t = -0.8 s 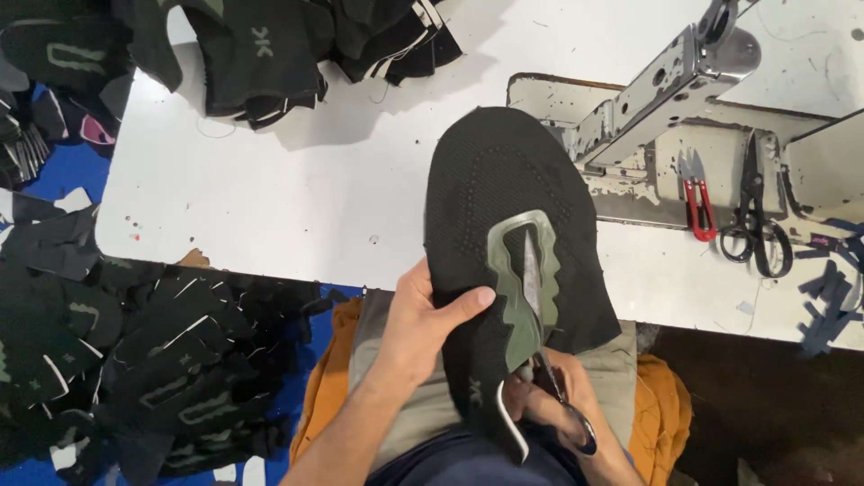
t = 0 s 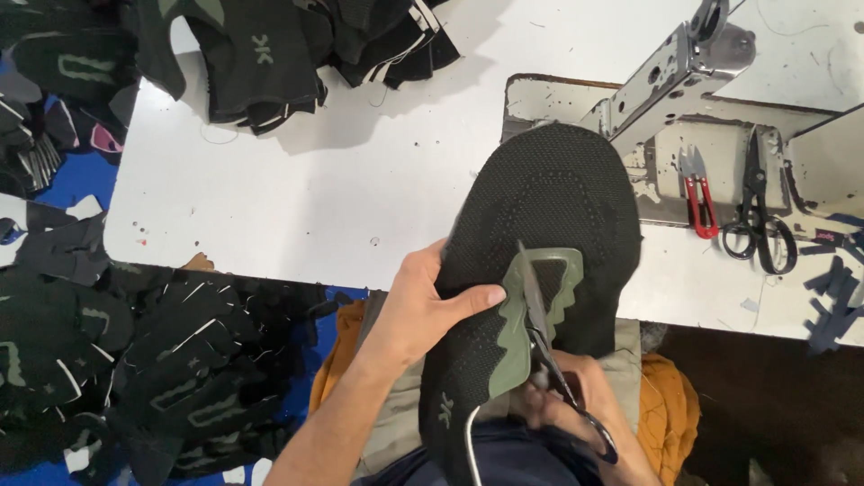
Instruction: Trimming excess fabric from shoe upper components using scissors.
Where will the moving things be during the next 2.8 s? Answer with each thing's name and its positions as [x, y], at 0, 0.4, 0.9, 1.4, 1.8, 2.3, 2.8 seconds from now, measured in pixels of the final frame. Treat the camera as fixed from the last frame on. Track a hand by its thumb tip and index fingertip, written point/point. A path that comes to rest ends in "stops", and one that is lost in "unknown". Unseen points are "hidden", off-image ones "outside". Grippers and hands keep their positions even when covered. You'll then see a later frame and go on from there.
black shoe upper with green trim: [529, 286] [540, 285] [528, 281] [531, 302] [522, 300] [501, 283] [501, 290]
large scissors with silver blades: [544, 354] [568, 349] [558, 338] [557, 345] [561, 328] [535, 261] [525, 288]
left hand: [499, 291]/[493, 260] [507, 287]/[501, 241] [501, 295]/[497, 243] [498, 307]/[504, 255] [488, 295]/[483, 256] [474, 307]/[464, 249] [460, 301]/[454, 258]
right hand: [542, 402]/[538, 393] [529, 370]/[528, 342] [533, 385]/[525, 374] [546, 399]/[541, 388] [561, 377]/[559, 336] [508, 414]/[500, 403] [486, 376]/[484, 377]

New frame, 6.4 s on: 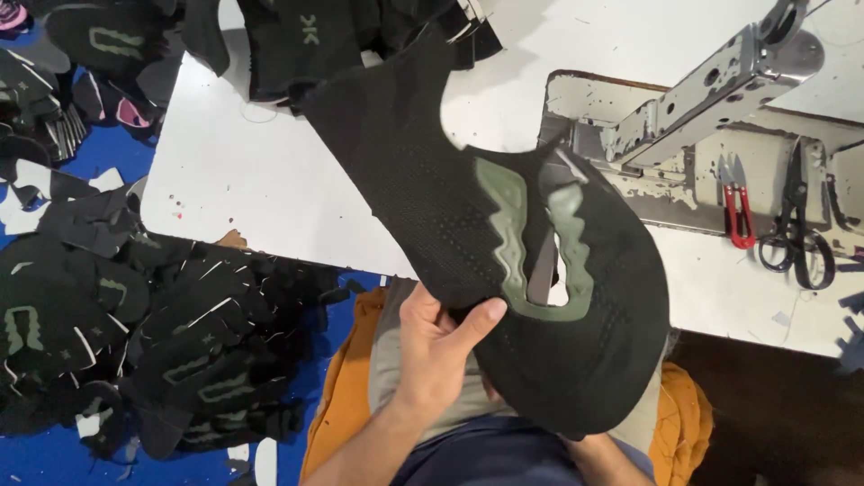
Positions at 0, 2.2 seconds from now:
black shoe upper with green trim: [510, 250] [515, 279]
left hand: [500, 309]/[492, 279] [497, 289]/[497, 265]

